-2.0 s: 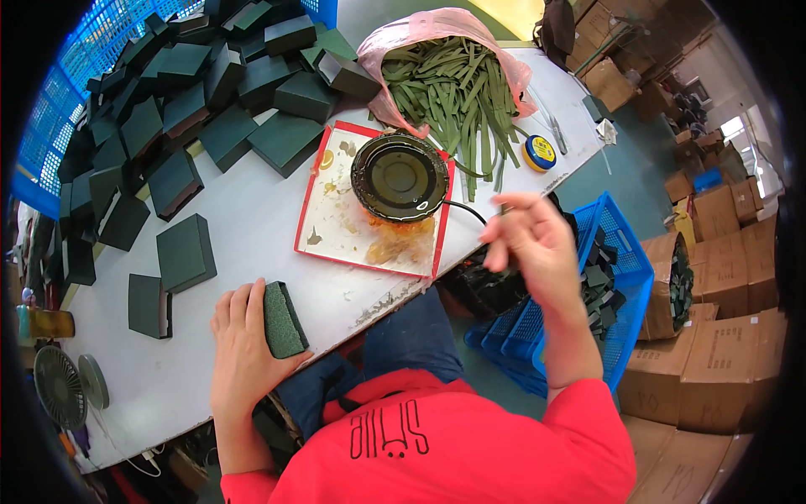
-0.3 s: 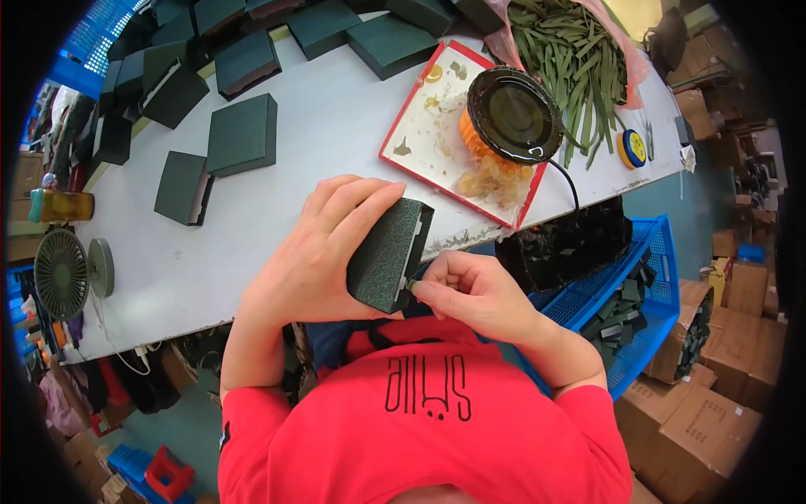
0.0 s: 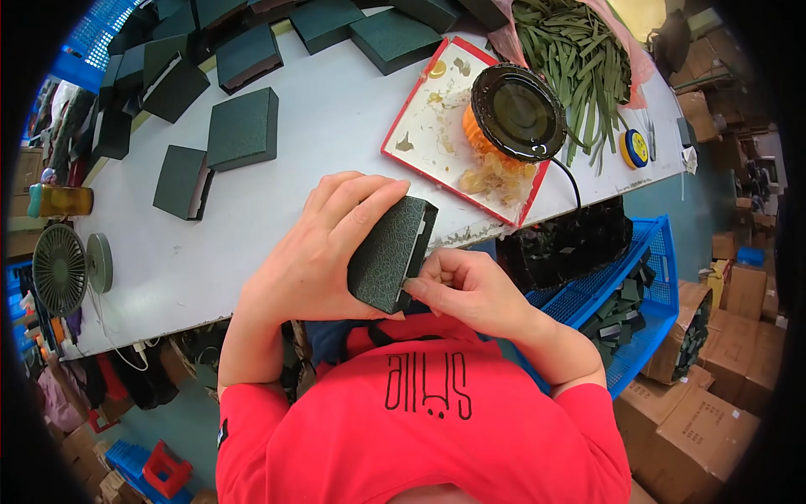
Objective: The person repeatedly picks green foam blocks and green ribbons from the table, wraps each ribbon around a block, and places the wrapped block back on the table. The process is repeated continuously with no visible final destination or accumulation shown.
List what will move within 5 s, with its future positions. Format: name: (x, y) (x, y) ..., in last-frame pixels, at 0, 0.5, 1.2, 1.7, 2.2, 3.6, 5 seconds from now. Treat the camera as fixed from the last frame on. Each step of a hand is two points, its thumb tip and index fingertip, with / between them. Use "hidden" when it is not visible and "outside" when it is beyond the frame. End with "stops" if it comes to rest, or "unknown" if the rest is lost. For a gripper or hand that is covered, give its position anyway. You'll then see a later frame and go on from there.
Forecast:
dark green paper gift box: (392, 255) (399, 263) (383, 245) (374, 249) (344, 247) (389, 257) (397, 259)
olive green ribbon: (407, 287) (414, 281) (424, 270) (464, 256) (459, 245) (474, 265) (475, 261)
left hand: (391, 298)/(405, 187) (393, 293)/(413, 201) (390, 288)/(388, 177) (389, 298)/(377, 183) (363, 298)/(339, 188) (396, 306)/(398, 195) (402, 306)/(412, 196)
right hand: (410, 288)/(427, 296) (408, 290)/(420, 299) (464, 247)/(464, 260) (524, 234)/(499, 208) (557, 208)/(540, 197) (535, 186)/(528, 198) (474, 220)/(465, 216)

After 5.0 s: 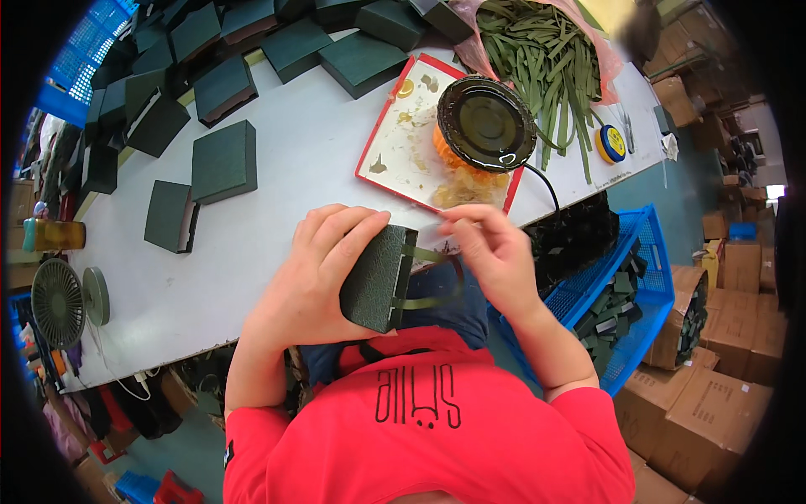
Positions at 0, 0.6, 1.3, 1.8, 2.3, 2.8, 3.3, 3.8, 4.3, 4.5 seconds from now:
dark green paper gift box: (378, 278) (386, 274) (372, 263) (317, 240) (286, 233) (280, 233) (301, 236) (300, 239) (331, 252) (362, 269)
olive green ribbon: (453, 275) (424, 246) (435, 242) (407, 226) (260, 149) (278, 195) (300, 247) (302, 249) (322, 269) (352, 283)
olive green ribbon: hidden hidden hidden hidden hidden (582, 147) (524, 180) (508, 170) (489, 222) (403, 290)
left hand: (388, 323)/(386, 218) (383, 299)/(394, 214) (381, 303)/(369, 203) (335, 282)/(313, 195) (251, 231)/(243, 218) (291, 279)/(277, 271) (316, 280)/(308, 211) (319, 281)/(312, 211) (356, 302)/(334, 198) (377, 318)/(377, 210)
right hand: (450, 235)/(442, 231) (395, 289)/(414, 297) (425, 275)/(432, 272) (506, 232)/(502, 229) (552, 144)/(554, 138) (580, 154)/(582, 149) (529, 187)/(517, 195) (508, 171)/(506, 188) (490, 228)/(483, 237) (413, 297)/(414, 300)

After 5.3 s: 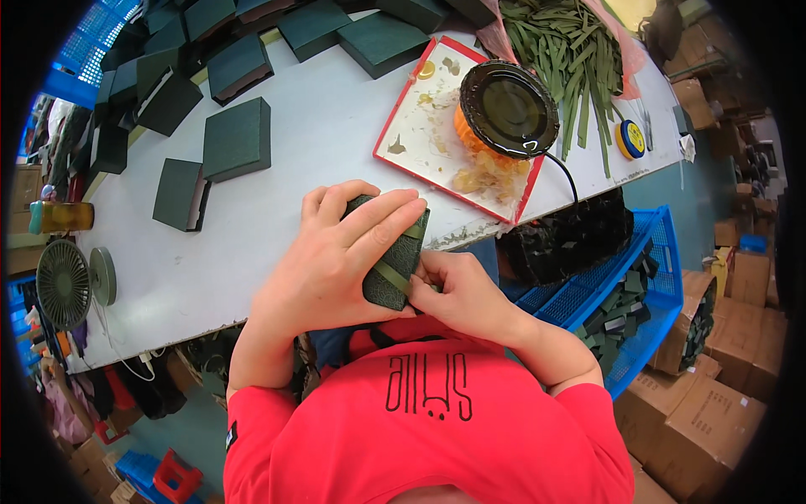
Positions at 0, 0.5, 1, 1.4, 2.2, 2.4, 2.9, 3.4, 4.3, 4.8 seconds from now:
dark green paper gift box: (393, 258) (368, 237) (390, 244) (355, 238) (412, 251) (416, 249) (416, 247) (411, 255) (415, 264) (383, 252)
olive green ribbon: (390, 275) (362, 254) (366, 268) (330, 260) (388, 269) (391, 268) (393, 266) (386, 276) (404, 286) (375, 270)
olive green ribbon: (411, 268) (407, 265) (439, 261) (438, 246) (468, 248) (467, 244) (473, 243) (456, 298) (426, 298) (446, 236)
left hand: (399, 305)/(416, 205) (388, 286)/(380, 178) (392, 304)/(375, 186) (362, 300)/(328, 186) (393, 308)/(393, 199) (395, 309)/(395, 199) (395, 308)/(398, 199) (408, 324)/(410, 197) (404, 322)/(429, 216) (403, 307)/(408, 188)
right hand: (402, 282)/(415, 293) (474, 267)/(461, 270) (485, 243)/(460, 215) (539, 211)/(515, 192) (531, 172)/(511, 179) (529, 169)/(513, 180) (525, 160)/(512, 176) (463, 241)/(459, 253) (430, 243)/(437, 265) (451, 267)/(451, 267)

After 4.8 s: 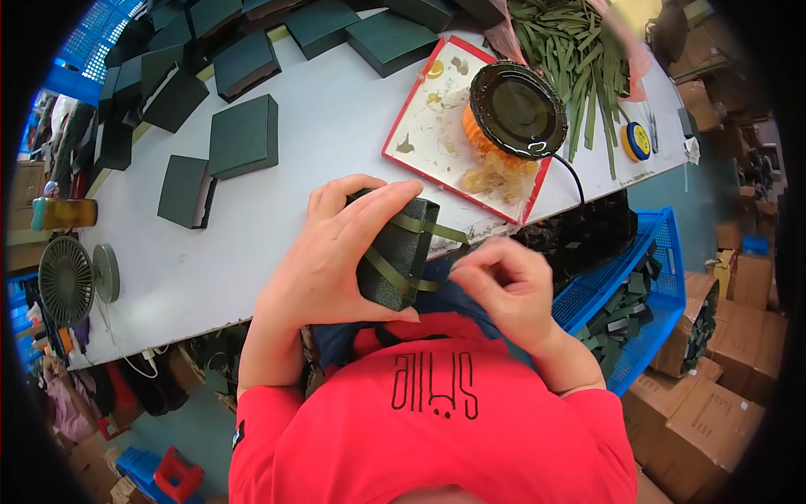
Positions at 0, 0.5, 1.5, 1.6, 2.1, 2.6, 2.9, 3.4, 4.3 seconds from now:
dark green paper gift box: (395, 252) (433, 256) hidden hidden (162, 315) stops
dark green paper gift box: (185, 192) (185, 192) (185, 192) (185, 192) (220, 210) (278, 216) (315, 219) (315, 218) (321, 225)
olive green ribbon: (385, 270) (423, 281) hidden hidden hidden (142, 306) stops
olive green ribbon: (451, 236) (428, 239) (174, 237) stops
olive green ribbon: hidden hidden (612, 147) (608, 137) (625, 173) (556, 191) (527, 200) (521, 206) (531, 205)
left hand: (409, 307)/(415, 187) (407, 312)/(420, 209) (187, 272)/(149, 232) (185, 246)/(157, 194) (236, 245)/(200, 175) (299, 250)/(251, 175) (340, 257)/(297, 172) (340, 257)/(297, 172) (329, 268)/(304, 176)
right hand: (457, 266)/(457, 267) (418, 281)/(426, 286) (613, 166)/(614, 171) (614, 161)/(612, 164) (618, 163)/(620, 169) (570, 199)/(557, 183) (544, 177)/(534, 174) (544, 161)/(537, 170) (557, 170)/(554, 181)

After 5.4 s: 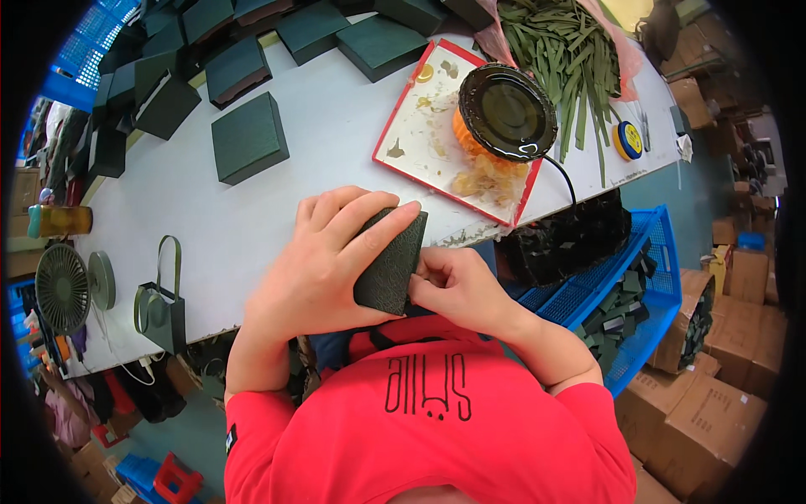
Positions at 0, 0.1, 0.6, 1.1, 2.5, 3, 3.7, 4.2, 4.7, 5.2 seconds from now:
dark green paper gift box: (389, 262) (386, 254) (383, 246) (378, 234) (372, 256) (374, 257) (377, 257) (385, 255) (393, 277) (395, 281)
olive green ribbon: (424, 269) (411, 277) (419, 268) (425, 255) (486, 229) (483, 229) (485, 240) (490, 246) (459, 308) (460, 312)
left hand: (385, 302)/(407, 208) (385, 295)/(401, 200) (393, 292)/(395, 184) (391, 283)/(380, 174) (379, 305)/(375, 202) unknown
right hand: (402, 282)/(419, 291) (410, 279)/(416, 281) (435, 264)/(444, 262) (473, 244)/(461, 246) (531, 170)/(518, 176) (526, 164)/(521, 182) (535, 168)/(525, 183) (533, 172)/(529, 188) (442, 247)/(443, 254) (431, 252)/(443, 261)

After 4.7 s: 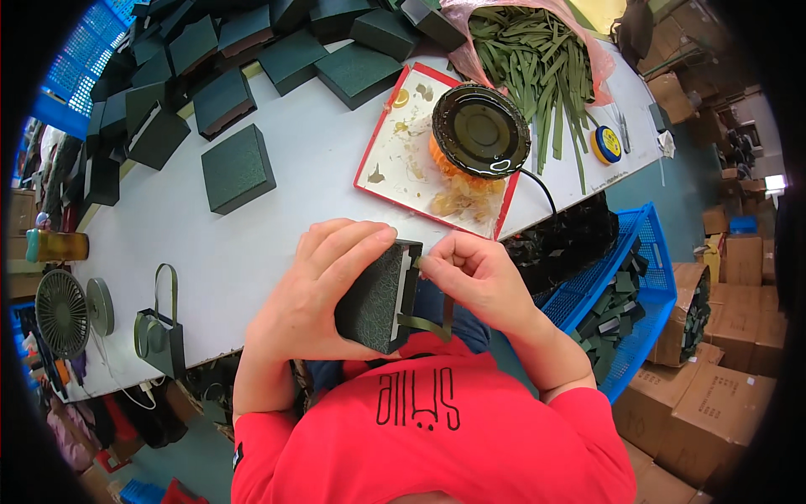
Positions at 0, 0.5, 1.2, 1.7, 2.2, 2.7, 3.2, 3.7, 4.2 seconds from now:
dark green paper gift box: (378, 297) (380, 301) (375, 294) (371, 288) (283, 259) (241, 236) (292, 243) (292, 248) (293, 255)
olive green ribbon: (443, 323) (445, 327) (423, 307) (430, 286) (309, 165) (299, 209) (291, 257) (290, 259) (290, 265)
olive green ribbon: (578, 164) (578, 164) (578, 164) (578, 164) (578, 164) (581, 168) (562, 241) (513, 192) (500, 177)
left hand: (391, 338)/(393, 232) (386, 337)/(402, 244) (382, 336)/(394, 239) (382, 332)/(384, 234) (278, 253)/(256, 211) (248, 252)/(227, 277) (308, 287)/(300, 234) (312, 284)/(296, 217) (305, 294)/(286, 214)
right hand: (424, 265)/(426, 272) (414, 271)/(427, 279) (417, 260)/(413, 259) (466, 224)/(451, 215) (598, 173)/(597, 186) (580, 190)/(578, 208) (572, 193)/(559, 206) (511, 193)/(506, 188) (500, 182)/(493, 193)

